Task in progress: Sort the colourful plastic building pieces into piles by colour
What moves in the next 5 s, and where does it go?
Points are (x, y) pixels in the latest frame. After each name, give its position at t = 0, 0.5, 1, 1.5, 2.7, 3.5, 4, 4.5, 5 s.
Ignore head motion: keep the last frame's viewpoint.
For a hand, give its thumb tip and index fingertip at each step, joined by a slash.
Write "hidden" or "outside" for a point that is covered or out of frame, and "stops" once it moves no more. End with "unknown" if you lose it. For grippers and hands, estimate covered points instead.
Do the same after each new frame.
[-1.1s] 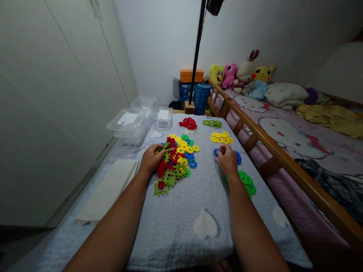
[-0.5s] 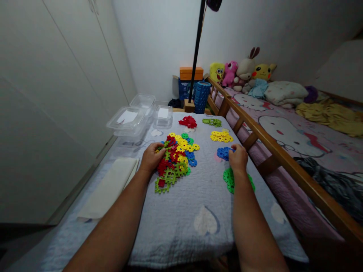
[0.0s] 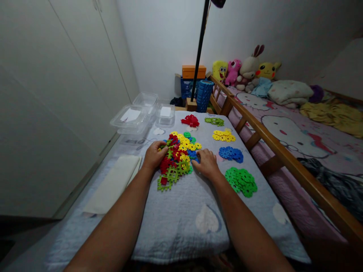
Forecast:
blue snowflake piece: (196, 160) (197, 160) (218, 137) hidden hidden hidden hidden hidden hidden
blue snowflake piece: hidden hidden (193, 154) (193, 154) (193, 154) (192, 154) (192, 152) (215, 144) (236, 151)
right hand: (194, 160)/(195, 155) (197, 161)/(200, 159) (220, 138)/(221, 136) unknown

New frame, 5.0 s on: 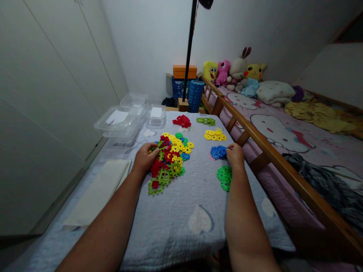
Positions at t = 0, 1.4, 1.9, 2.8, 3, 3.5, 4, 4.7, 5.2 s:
blue snowflake piece: (227, 150) (220, 150) hidden hidden hidden hidden hidden hidden hidden
blue snowflake piece: (185, 157) (185, 157) (185, 157) (196, 149) (216, 144) (219, 148) hidden hidden hidden
yellow snowflake piece: hidden hidden hidden (187, 151) (187, 151) (187, 151) (187, 150) (203, 138) (219, 132)
right hand: (229, 151)/(226, 148) (223, 153)/(220, 151) (194, 155)/(194, 154) (199, 149)/(197, 148) (217, 145)/(216, 143) (221, 148)/(218, 147) (189, 153)/(187, 145) (206, 138)/(205, 136) (223, 134)/(222, 132)

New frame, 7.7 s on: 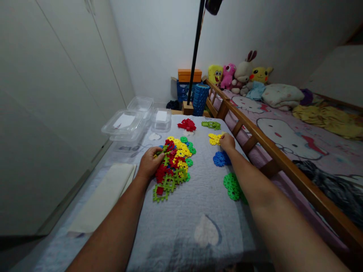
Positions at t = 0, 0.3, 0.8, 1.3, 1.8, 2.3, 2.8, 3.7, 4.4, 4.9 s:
green snowflake piece: (193, 151) (193, 151) (195, 151) (230, 168) (250, 182) (245, 178) hidden hidden hidden hidden
right hand: (223, 141)/(220, 139) (207, 141)/(205, 141) (198, 152)/(196, 150) (231, 167)/(230, 165) (251, 185)/(250, 183) (244, 177)/(243, 176) (191, 151)/(188, 148) (180, 146)/(179, 149) (162, 137)/(166, 144) (179, 140)/(177, 150)

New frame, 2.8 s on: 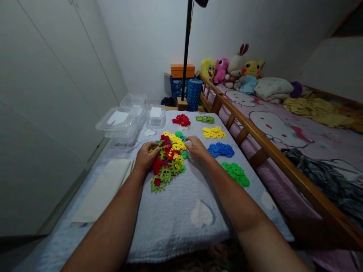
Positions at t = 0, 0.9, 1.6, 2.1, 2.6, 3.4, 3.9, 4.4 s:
yellow snowflake piece: hidden hidden hidden (191, 154) (191, 154) (197, 142) hidden hidden
right hand: (186, 144)/(183, 142) (175, 141)/(175, 143) (157, 133)/(162, 139) (173, 134)/(172, 144) (191, 151)/(189, 147) (197, 141)/(197, 141) unknown

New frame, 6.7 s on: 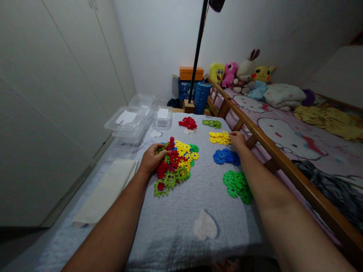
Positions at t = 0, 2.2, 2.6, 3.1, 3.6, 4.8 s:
yellow snowflake piece: (195, 156) (227, 136) hidden hidden hidden hidden
green snowflake piece: (195, 148) (195, 148) (195, 148) (195, 149) (224, 163) (233, 181)
right hand: (229, 137)/(227, 135) (227, 137)/(226, 136) (209, 144)/(208, 143) (198, 152)/(197, 149) (224, 163)/(224, 159) (231, 178)/(227, 179)

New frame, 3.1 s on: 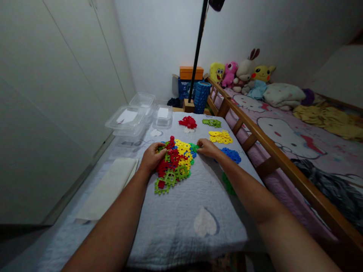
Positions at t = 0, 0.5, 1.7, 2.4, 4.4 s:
green snowflake piece: (195, 148) (224, 161) (232, 178) hidden hidden
right hand: (198, 151)/(197, 148) (224, 162)/(224, 157) (230, 177)/(227, 177) (189, 158)/(189, 153) unknown

